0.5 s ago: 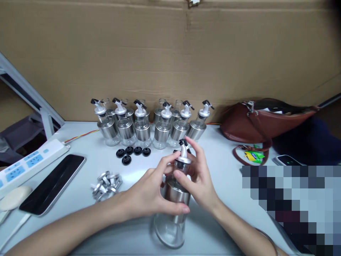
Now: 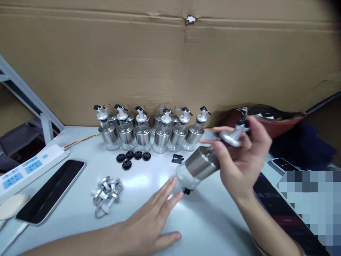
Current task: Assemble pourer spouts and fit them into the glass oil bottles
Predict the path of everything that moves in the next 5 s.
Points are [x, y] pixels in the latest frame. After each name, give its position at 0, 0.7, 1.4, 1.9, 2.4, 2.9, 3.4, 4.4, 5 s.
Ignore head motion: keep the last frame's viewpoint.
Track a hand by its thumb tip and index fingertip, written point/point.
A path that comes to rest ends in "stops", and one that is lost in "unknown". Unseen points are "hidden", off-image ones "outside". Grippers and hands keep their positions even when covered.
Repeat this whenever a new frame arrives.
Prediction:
glass oil bottle with steel sleeve: [201, 164] [187, 122] stops
assembled pourer spout with black lever: [234, 135] [195, 106] stops
silver pourer spout body: hidden hidden [118, 186] [130, 183] [163, 181] [162, 186] stops
left hand: [176, 239]/[184, 192] outside/[182, 224] outside/[181, 224] [175, 253]/[182, 230] [162, 204]/[160, 179] [160, 199]/[153, 196] [163, 203]/[166, 190] [163, 201]/[166, 191] [163, 201]/[167, 193]
right hand: [214, 143]/[247, 119] [195, 123]/[207, 109] [124, 188]/[123, 184] [137, 182]/[137, 180] [167, 174]/[166, 177] [165, 174]/[165, 177] [178, 175]/[179, 181] [164, 172]/[170, 177] [163, 169]/[170, 177]

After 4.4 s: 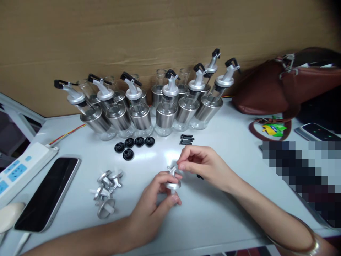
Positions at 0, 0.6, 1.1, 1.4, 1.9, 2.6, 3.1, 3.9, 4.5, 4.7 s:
silver pourer spout body: [173, 181] [174, 183] [174, 183] [174, 183] [171, 183] [170, 186] [173, 188] [180, 170] [179, 168] [181, 163]
small black spout cap: [178, 166] [179, 167] [176, 166] [176, 166] [176, 169] [176, 172] [181, 175] hidden hidden hidden
black ribbed rubber stopper: [128, 154] [128, 154] [128, 154] [128, 154] [128, 154] [128, 154] [128, 154] [129, 154] [147, 166] [154, 171]
left hand: [176, 194]/[179, 185] [177, 197]/[181, 187] [175, 198]/[180, 187] [176, 199]/[180, 188] [173, 197]/[179, 186] [167, 200]/[171, 188] [171, 202]/[174, 190] [121, 152]/[121, 157] unknown
right hand: [175, 165]/[182, 168] [174, 164]/[183, 169] [173, 164]/[182, 170] [172, 165]/[182, 172] [175, 163]/[173, 171] [177, 174]/[157, 172] [182, 175]/[170, 178] [181, 159]/[180, 164] [181, 158]/[181, 162] [186, 152]/[188, 157]

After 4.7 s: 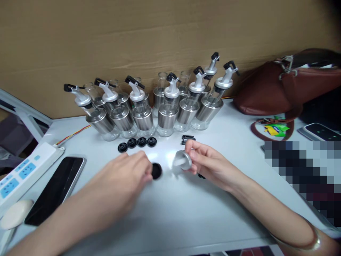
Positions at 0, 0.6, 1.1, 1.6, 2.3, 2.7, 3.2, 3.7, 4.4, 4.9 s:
silver pourer spout body: [182, 161] [183, 164] [180, 171] [180, 174] [180, 181] [178, 183] [173, 169] [172, 165] [172, 170] [173, 174]
black ribbed rubber stopper: [156, 171] [166, 172] [169, 174] [170, 177] [170, 182] [170, 182] [168, 175] [170, 169] [172, 174] [173, 179]
left hand: [149, 172]/[147, 181] [159, 171]/[159, 183] [163, 176]/[160, 185] [164, 179]/[163, 188] [163, 185]/[163, 193] [165, 182]/[163, 191] [164, 176]/[160, 177] [168, 173]/[164, 174] [170, 179]/[164, 170] [172, 184]/[167, 174]
right hand: [187, 151]/[189, 156] [183, 166]/[189, 163] [180, 173]/[187, 170] [180, 179]/[187, 174] [177, 188]/[184, 179] [176, 193]/[186, 182] [171, 164]/[164, 162] [173, 169]/[162, 162] [177, 185]/[165, 174] [179, 190]/[165, 180]

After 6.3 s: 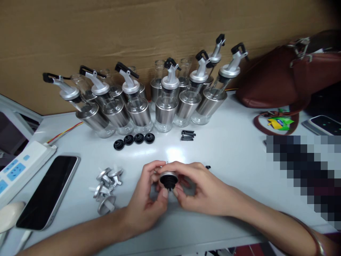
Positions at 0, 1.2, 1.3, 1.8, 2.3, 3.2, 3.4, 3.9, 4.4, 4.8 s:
silver pourer spout body: [168, 175] [174, 170] [175, 170] [176, 175] [176, 173] [173, 171] [171, 172] [173, 172] [173, 172] [170, 171]
small black spout cap: hidden [170, 157] [169, 158] [169, 162] [170, 161] [166, 160] [164, 160] [166, 160] [165, 159] [163, 160]
black ribbed rubber stopper: [169, 182] [174, 181] [175, 181] [176, 187] [175, 186] [173, 184] [173, 184] [174, 185] [174, 185] [171, 184]
black spout lever: [186, 139] [186, 139] [188, 139] [187, 144] [177, 152] [174, 159] [172, 159] [173, 157] [172, 158] [169, 159]
left hand: [170, 187]/[167, 166] [173, 185]/[178, 171] [173, 186]/[178, 172] [177, 192]/[181, 177] [175, 189]/[186, 178] [174, 187]/[181, 175] [174, 187]/[181, 175] [176, 188]/[181, 176] [175, 190]/[179, 175] [174, 187]/[176, 173]
right hand: [175, 192]/[157, 177] [194, 142]/[190, 140] [195, 142]/[191, 141] [196, 145]/[192, 143] [183, 155]/[186, 162] [179, 166]/[183, 172] [178, 164]/[182, 171] [179, 160]/[182, 168] [177, 164]/[181, 170] [168, 181]/[176, 169]

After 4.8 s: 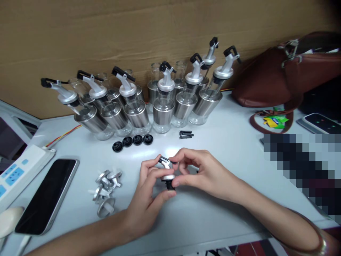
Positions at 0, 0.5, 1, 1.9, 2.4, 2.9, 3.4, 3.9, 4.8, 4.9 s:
silver pourer spout body: [168, 171] [167, 172] [176, 188] [182, 195] [199, 184] [204, 182] [206, 148] [204, 142] [216, 160] [216, 161]
small black spout cap: [161, 161] [160, 160] [169, 170] [170, 181] hidden hidden hidden hidden hidden hidden
black ribbed rubber stopper: [169, 184] [169, 185] [176, 204] hidden hidden hidden hidden [203, 155] [207, 172] [208, 175]
black spout lever: [166, 159] [165, 160] [176, 172] [177, 176] [193, 178] [202, 157] [210, 138] [207, 128] [235, 141] [232, 142]
glass oil bottle with steel sleeve: [87, 101] [87, 101] [87, 101] [87, 101] [87, 101] [79, 101] [41, 99] hidden [183, 185] [186, 187]
left hand: [173, 188]/[174, 173] [171, 187]/[174, 173] [175, 204]/[184, 191] [176, 210]/[186, 205] [179, 190]/[189, 179] [65, 88]/[56, 75] [12, 74]/[8, 72] unknown
right hand: [167, 182]/[174, 169] [167, 183]/[176, 171] [179, 174]/[163, 193] [186, 197]/[172, 197] [182, 162]/[179, 171] [183, 162]/[186, 168] [199, 151]/[201, 130] [210, 142]/[199, 130] [200, 196]/[228, 156] [201, 192]/[226, 160]

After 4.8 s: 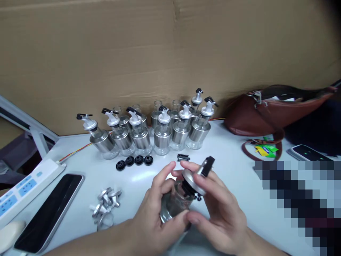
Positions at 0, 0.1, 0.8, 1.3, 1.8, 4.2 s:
silver pourer spout body: [195, 180] [195, 181] [194, 184] [190, 187] [188, 184] [79, 123]
black ribbed rubber stopper: [189, 189] [190, 192] [189, 193] [186, 197] [184, 194] [85, 132]
black spout lever: [207, 166] [206, 167] [201, 166] [195, 168] [194, 166] [72, 115]
glass oil bottle with steel sleeve: [175, 204] [177, 206] [178, 206] [177, 209] [175, 206] [96, 144]
left hand: [193, 217]/[178, 162] [191, 218]/[181, 167] [192, 222]/[185, 169] [190, 224]/[184, 171] [191, 219]/[188, 172] [88, 130]/[97, 131]
right hand: [186, 213]/[197, 176] [188, 210]/[196, 179] [191, 207]/[189, 180] [186, 212]/[197, 185] [187, 205]/[193, 186] [208, 172]/[199, 163]

